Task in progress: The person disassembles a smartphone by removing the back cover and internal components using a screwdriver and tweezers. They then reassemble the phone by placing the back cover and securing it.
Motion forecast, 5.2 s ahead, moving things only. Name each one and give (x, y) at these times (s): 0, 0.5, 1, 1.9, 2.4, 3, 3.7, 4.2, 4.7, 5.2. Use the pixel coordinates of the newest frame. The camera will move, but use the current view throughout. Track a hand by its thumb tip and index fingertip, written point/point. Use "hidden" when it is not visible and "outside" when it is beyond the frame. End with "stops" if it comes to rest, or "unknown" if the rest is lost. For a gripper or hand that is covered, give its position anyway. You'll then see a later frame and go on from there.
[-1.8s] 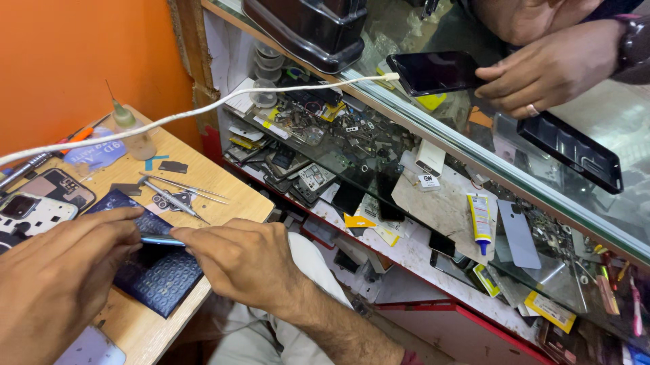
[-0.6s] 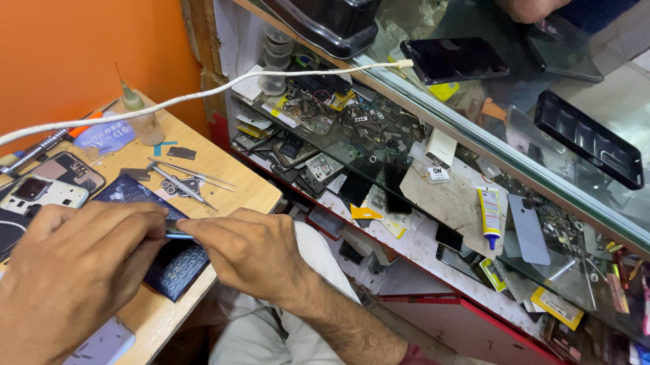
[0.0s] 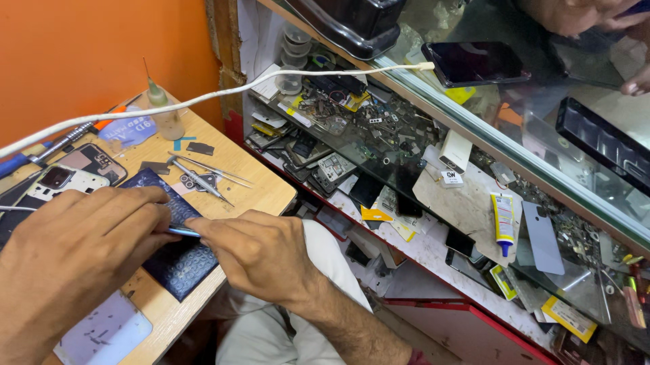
opened smartphone with exposed battery: (181, 232) (177, 230) (185, 225) (192, 219) (196, 218) (182, 220) (188, 220) (185, 213) (187, 226) (192, 224)
blue phone midframe: (181, 231) (177, 228) (185, 223) (187, 214) (191, 212) (173, 217) (175, 211) (163, 195) (159, 207) (165, 200)
left hand: (168, 240)/(156, 220) (165, 241)/(144, 220) (171, 234)/(145, 216) (178, 227)/(144, 195) (178, 225)/(127, 209) (145, 234)/(139, 230) (149, 225)/(106, 216) (159, 218)/(114, 152) (171, 226)/(123, 155) (166, 223)/(112, 139)
right hand: (210, 240)/(192, 224) (212, 242)/(194, 222) (213, 236)/(199, 218) (214, 226)/(207, 204) (213, 224)/(207, 203) (214, 229)/(203, 208) (213, 231)/(211, 206) (209, 226)/(211, 195) (207, 230)/(210, 203) (217, 222)/(218, 197)

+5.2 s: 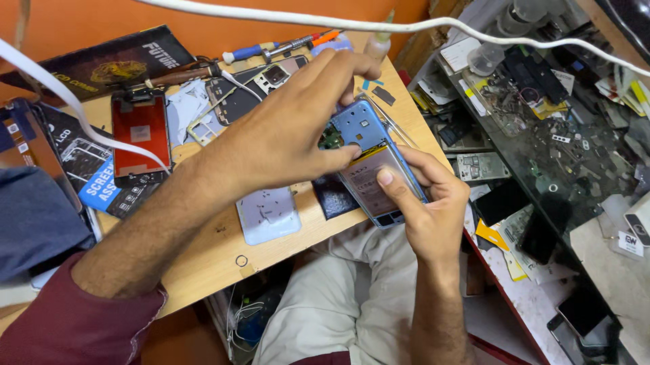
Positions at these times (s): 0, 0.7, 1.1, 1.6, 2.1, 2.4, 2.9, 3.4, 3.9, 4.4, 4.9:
opened smartphone with exposed battery: (372, 166) (366, 168) (367, 169) (369, 170) (373, 170) (399, 149) (403, 136) (394, 138) (397, 123) (386, 154) (377, 172)
blue phone midframe: (361, 134) (354, 139) (354, 138) (358, 138) (360, 138) (407, 120) (419, 126) (411, 107) (427, 109) (419, 152) (415, 180)
left hand: (359, 155)/(379, 59) (350, 144)/(342, 84) (351, 146)/(343, 85) (351, 147)/(336, 85) (353, 147)/(336, 100) (367, 139)/(351, 84) (377, 143)/(383, 92) (389, 138)/(377, 96) (395, 178)/(390, 148) (378, 191)/(371, 185) (376, 201)/(371, 196)
right hand: (383, 174)/(389, 151) (380, 175)/(390, 152) (380, 177)/(390, 153) (383, 178)/(395, 154) (387, 177)/(396, 153) (403, 163)/(418, 137) (389, 159)/(418, 132) (389, 155)/(412, 131) (393, 197)/(422, 128) (423, 181)/(437, 152) (403, 207)/(437, 167)

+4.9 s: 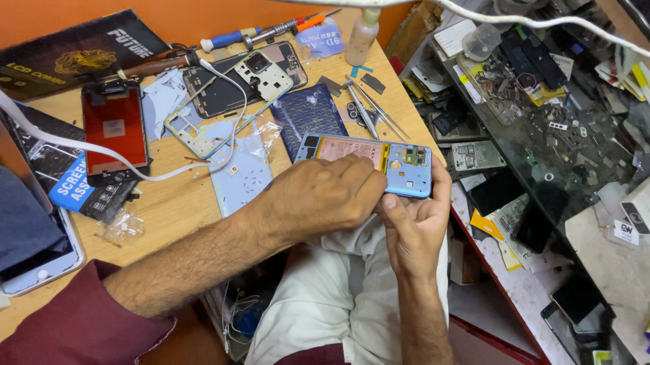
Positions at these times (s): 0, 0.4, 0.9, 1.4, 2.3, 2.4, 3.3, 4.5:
opened smartphone with exposed battery: (364, 162) (380, 162) (404, 151) (397, 148) (402, 144) (402, 144) (407, 146) (423, 145)
blue phone midframe: (403, 170) (410, 167) (441, 155) (427, 152) (436, 146) (438, 146) (440, 147) (457, 141)
left hand: (362, 193)/(356, 188) (371, 186)/(363, 173) (347, 171)/(350, 156) (355, 165)/(348, 155) (334, 168)/(356, 138) (331, 166)/(350, 139) (348, 169)/(357, 143) (338, 189)/(368, 160)
right hand: (390, 198)/(427, 155) (396, 192)/(433, 140) (427, 172)/(470, 131) (395, 170)/(465, 132) (419, 159)/(471, 129) (421, 159)/(472, 129) (428, 162)/(468, 131) (459, 153)/(466, 127)

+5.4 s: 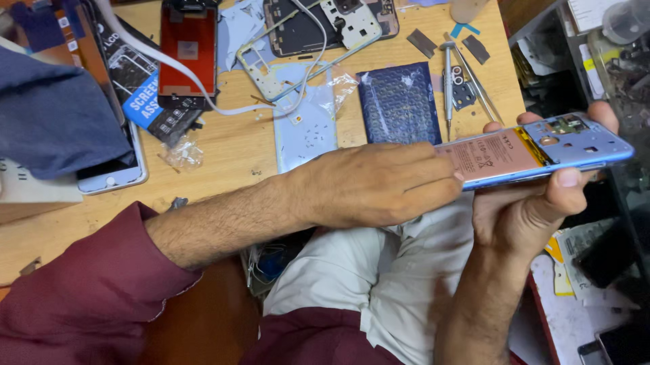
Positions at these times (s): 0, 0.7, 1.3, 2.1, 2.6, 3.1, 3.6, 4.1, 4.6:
opened smartphone with exposed battery: (516, 154) (510, 147) (523, 141) (565, 198) (563, 208) (476, 234) (488, 174) (498, 163) (496, 133)
blue phone midframe: (564, 145) (557, 135) (582, 122) (611, 178) (606, 185) (478, 266) (520, 173) (522, 149) (515, 124)
dark blue bubble-wrap pouch: (399, 114) (399, 114) (377, 124) (372, 117) (403, 118) (430, 189) stops
left hand: (427, 205)/(442, 192) (406, 204)/(448, 175) (414, 191)/(441, 169) (387, 216)/(393, 204) (436, 212)/(442, 188) (464, 252)/(510, 250) (482, 175)/(484, 137) (485, 159)/(466, 112) (478, 136)/(445, 106)
right hand: (567, 174)/(593, 125) (570, 161)/(582, 114) (511, 161)/(629, 99) (604, 225)/(627, 152) (612, 234)/(616, 152) (489, 161)/(449, 136) (494, 218)/(504, 150) (479, 161)/(521, 139) (479, 134)/(520, 111)

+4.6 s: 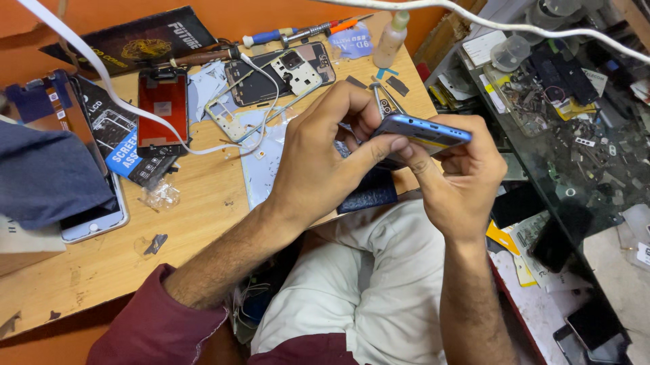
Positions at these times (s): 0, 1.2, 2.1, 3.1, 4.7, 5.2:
opened smartphone with exposed battery: (411, 140) (405, 146) (403, 152) (433, 159) (396, 140) (362, 152)
blue phone midframe: (422, 132) (414, 131) (418, 138) (442, 153) (400, 121) (382, 163)
left hand: (397, 143)/(368, 124) (388, 134)/(372, 105) (398, 140)/(385, 102) (442, 135)/(444, 116) (396, 144)/(395, 93) (334, 177)/(332, 176)
right hand: (403, 144)/(427, 123) (395, 145)/(415, 127) (392, 148)/(412, 132) (400, 149)/(419, 120) (394, 123)/(398, 99) (322, 144)/(300, 119)

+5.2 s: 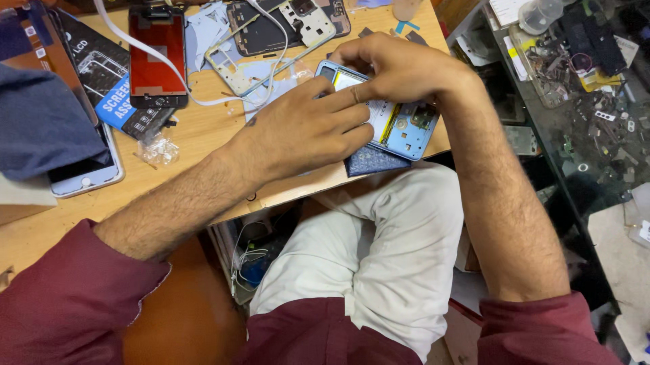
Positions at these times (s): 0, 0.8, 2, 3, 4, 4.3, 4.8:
blue phone midframe: (401, 124) (398, 112) stops
left hand: (347, 137)/(346, 135) (359, 129)/(360, 112) (372, 143)/(366, 120) (372, 142)/(364, 121) (371, 149)/(371, 122) stops
right hand: (336, 100)/(313, 70) (432, 138)/(441, 128) (389, 170)/(384, 149) stops

